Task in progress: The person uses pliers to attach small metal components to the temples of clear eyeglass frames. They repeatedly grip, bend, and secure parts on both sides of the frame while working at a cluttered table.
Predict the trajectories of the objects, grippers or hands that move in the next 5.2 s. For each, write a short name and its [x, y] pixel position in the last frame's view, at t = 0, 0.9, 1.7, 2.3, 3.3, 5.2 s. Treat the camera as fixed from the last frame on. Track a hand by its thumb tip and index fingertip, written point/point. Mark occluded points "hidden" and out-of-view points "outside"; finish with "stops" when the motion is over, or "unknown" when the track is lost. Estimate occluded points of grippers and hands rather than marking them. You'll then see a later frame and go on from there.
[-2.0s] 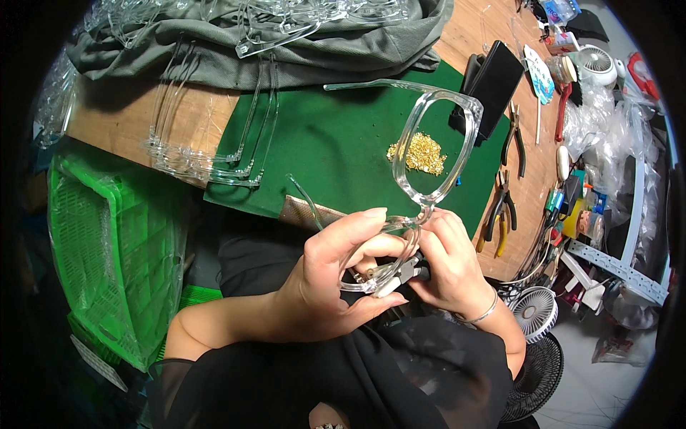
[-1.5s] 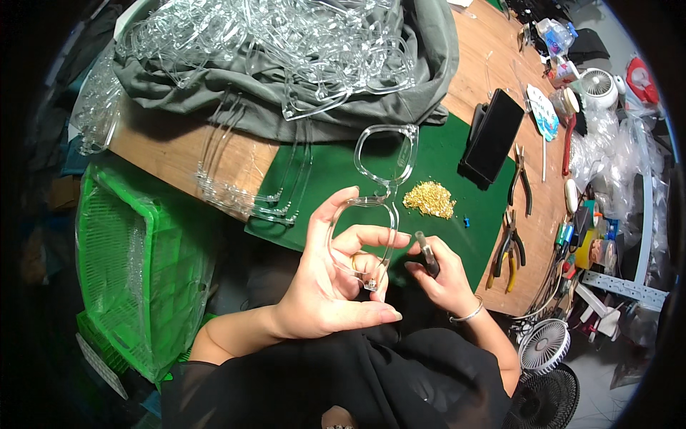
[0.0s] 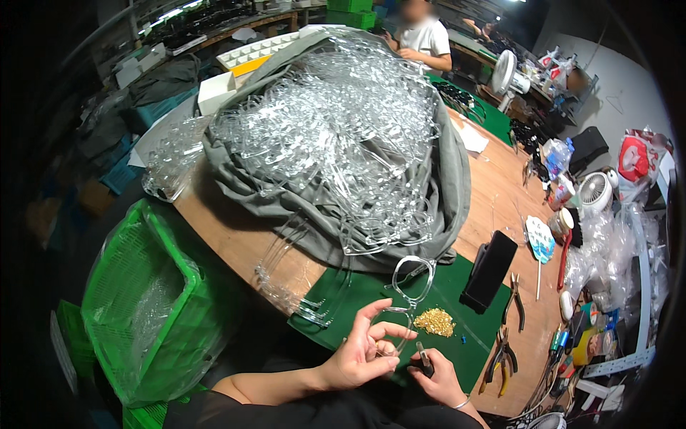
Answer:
clear eyeglass frame: [411, 308] [410, 318] [379, 309] [387, 339] [394, 371] [397, 384]
black-handled pliers with white jaws: [426, 363] [413, 386] [422, 359] [424, 331] [442, 391] [438, 401]
left hand: [394, 360]/[388, 300] [393, 374]/[394, 312] [363, 368]/[343, 293] [374, 365]/[372, 326] [394, 400]/[407, 370] [384, 412]/[408, 382]
right hand: [409, 370]/[416, 358] [401, 402]/[400, 393] [421, 371]/[425, 350] [424, 335]/[430, 331] [407, 370]/[417, 365] [404, 384]/[416, 376]

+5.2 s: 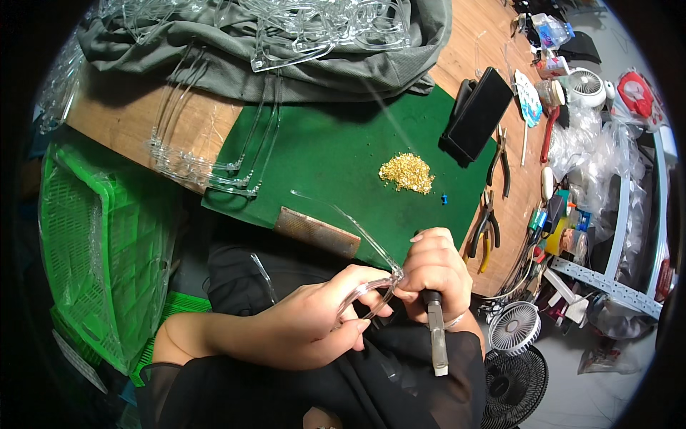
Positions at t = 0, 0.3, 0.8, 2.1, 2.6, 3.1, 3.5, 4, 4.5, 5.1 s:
clear eyeglass frame: [372, 286] [373, 286] [374, 286] [353, 279] [348, 265] [313, 292] [328, 285] [353, 284] [361, 289] [376, 277]
black-handled pliers with white jaws: [435, 320] [445, 317] [443, 316] [401, 300] [401, 283] [428, 229] [412, 240] [401, 278] [397, 282] [389, 228]
left hand: [358, 329]/[386, 279] [361, 332]/[388, 281] [359, 332]/[386, 283] [352, 322]/[365, 290] [353, 309]/[364, 272] [345, 307]/[369, 251] [353, 305]/[372, 252] [347, 308]/[360, 278] [352, 309]/[372, 285] [364, 320]/[385, 267]
right hand: [382, 287]/[401, 277] [381, 294]/[402, 280] [381, 296]/[402, 279] [385, 320]/[394, 308] [386, 305]/[397, 288] [404, 245]/[405, 217] [386, 249]/[391, 234] [400, 279]/[398, 256] [400, 280]/[404, 265] [392, 240]/[395, 192]

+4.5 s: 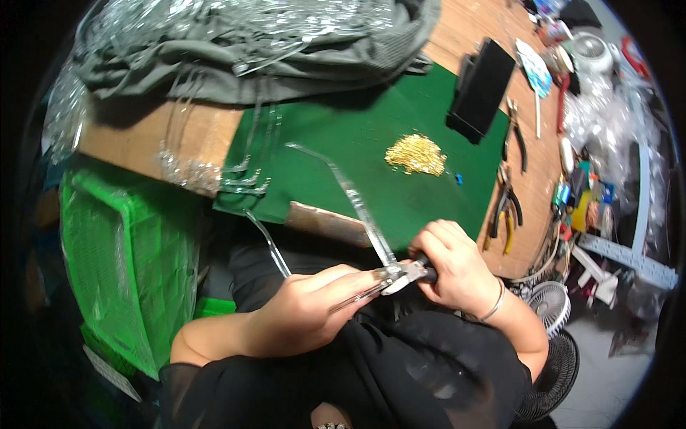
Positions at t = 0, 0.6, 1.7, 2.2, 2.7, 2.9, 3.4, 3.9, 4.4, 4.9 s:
clear eyeglass frame: [373, 279] [387, 265] [346, 249] [369, 264] [377, 271] [379, 275] [377, 276] [377, 282] stops
black-handled pliers with white jaws: [414, 271] [406, 216] [396, 168] [452, 291] [459, 292] [468, 279] [451, 299] [457, 307] stops
left hand: [365, 300]/[384, 274] [376, 311]/[396, 255] [360, 286]/[371, 234] [379, 304]/[388, 260] [379, 313]/[391, 270] [380, 314]/[391, 274] [376, 312]/[387, 273] [378, 319]/[390, 279] unknown
right hand: [417, 268]/[419, 252] [409, 228]/[407, 178] [399, 182]/[404, 172] [386, 255]/[400, 252] [386, 271]/[402, 259] [390, 279]/[402, 258] [385, 273]/[399, 264] [385, 284]/[399, 272] stops

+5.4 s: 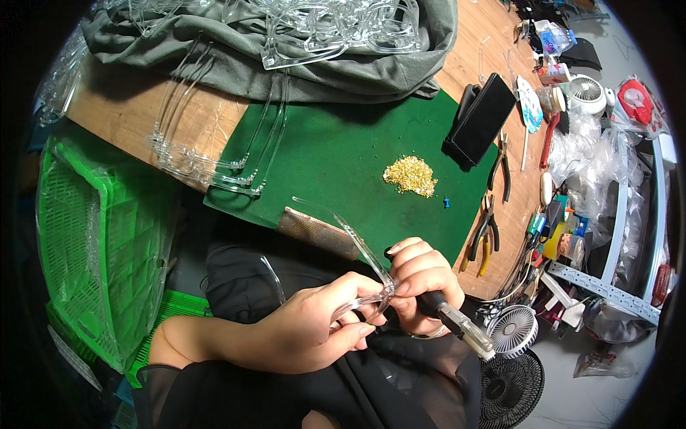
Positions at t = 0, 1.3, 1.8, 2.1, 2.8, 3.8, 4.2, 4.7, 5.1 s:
clear eyeglass frame: [370, 298] [359, 282] [356, 279] [360, 298] [366, 306] [366, 287] [355, 258] [330, 206] [337, 242]
black-handled pliers with white jaws: [450, 314] [403, 301] [400, 302] [404, 295] [402, 302] [423, 240] [417, 243] [372, 220] [404, 219]
left hand: [366, 332]/[378, 296] [366, 315]/[375, 291] [364, 312]/[370, 293] [361, 323]/[371, 299] [353, 320]/[374, 308] [375, 326]/[391, 278] [374, 326]/[373, 309] [358, 263]/[351, 236] [351, 304]/[353, 240]
right hand: [380, 302]/[396, 287] [386, 322]/[394, 311] [389, 327]/[383, 322] [394, 308]/[399, 282] [399, 305]/[406, 284] [402, 249]/[406, 234] [396, 251]/[403, 235] [380, 233]/[392, 197] [404, 235]/[412, 213]

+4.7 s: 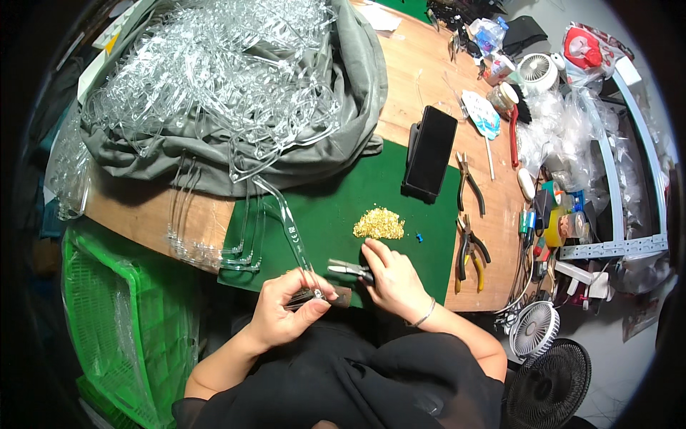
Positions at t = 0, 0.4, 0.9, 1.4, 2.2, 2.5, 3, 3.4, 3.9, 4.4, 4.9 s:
clear eyeglass frame: [302, 268] [312, 293] [323, 279] [334, 284] [346, 288] [347, 289] [351, 293] stops
black-handled pliers with white jaws: [356, 271] [381, 263] [376, 244] [372, 243] [407, 334] [407, 333] [408, 334] [407, 338] [406, 337] [403, 341] [401, 345]
left hand: [332, 305]/[325, 287] [333, 337]/[323, 289] [339, 329]/[332, 281] [348, 330]/[342, 294] [361, 335]/[353, 287] [360, 338]/[353, 289] [359, 341]/[355, 294] [360, 345]/[356, 298] stops
right hand: [366, 280]/[367, 248] [386, 277]/[386, 256] [382, 256]/[382, 246] [372, 254]/[380, 247] [352, 320]/[359, 312] [351, 325]/[360, 314] [353, 331]/[361, 319] [355, 334]/[361, 322] stops

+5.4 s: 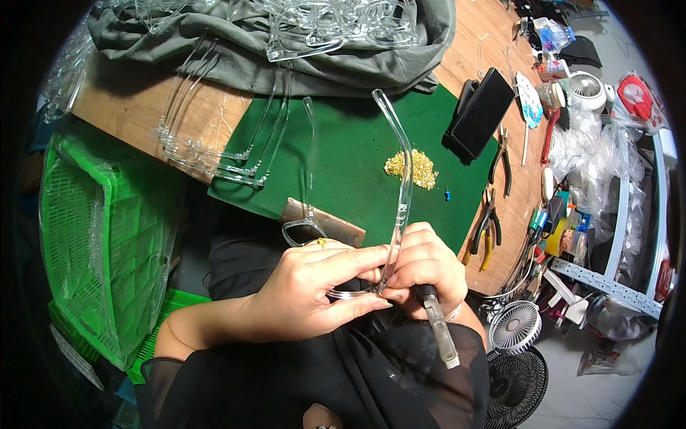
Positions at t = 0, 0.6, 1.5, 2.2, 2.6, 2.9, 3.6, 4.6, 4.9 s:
clear eyeglass frame: [384, 242] [384, 246] [383, 246] [375, 239] [372, 234] [373, 235] [357, 216] [387, 228] [392, 240]
black-handled pliers with white jaws: [435, 315] [442, 320] [439, 318] [447, 286] [402, 290] [404, 291] [414, 197] [464, 276] [457, 306]
left hand: [376, 304]/[389, 248] [379, 309]/[391, 251] [378, 308]/[391, 251] [374, 307]/[387, 246] [372, 299]/[389, 242] [371, 296]/[386, 239] [365, 286]/[373, 224] [384, 291]/[396, 233] [386, 302]/[398, 244]
right hand: [376, 293]/[390, 279] [374, 297]/[392, 283] [375, 298]/[391, 283] [399, 285]/[406, 263] [386, 311]/[388, 300] [385, 308]/[409, 302] [403, 206]/[410, 198] [394, 265]/[406, 258] [390, 283]/[404, 272]

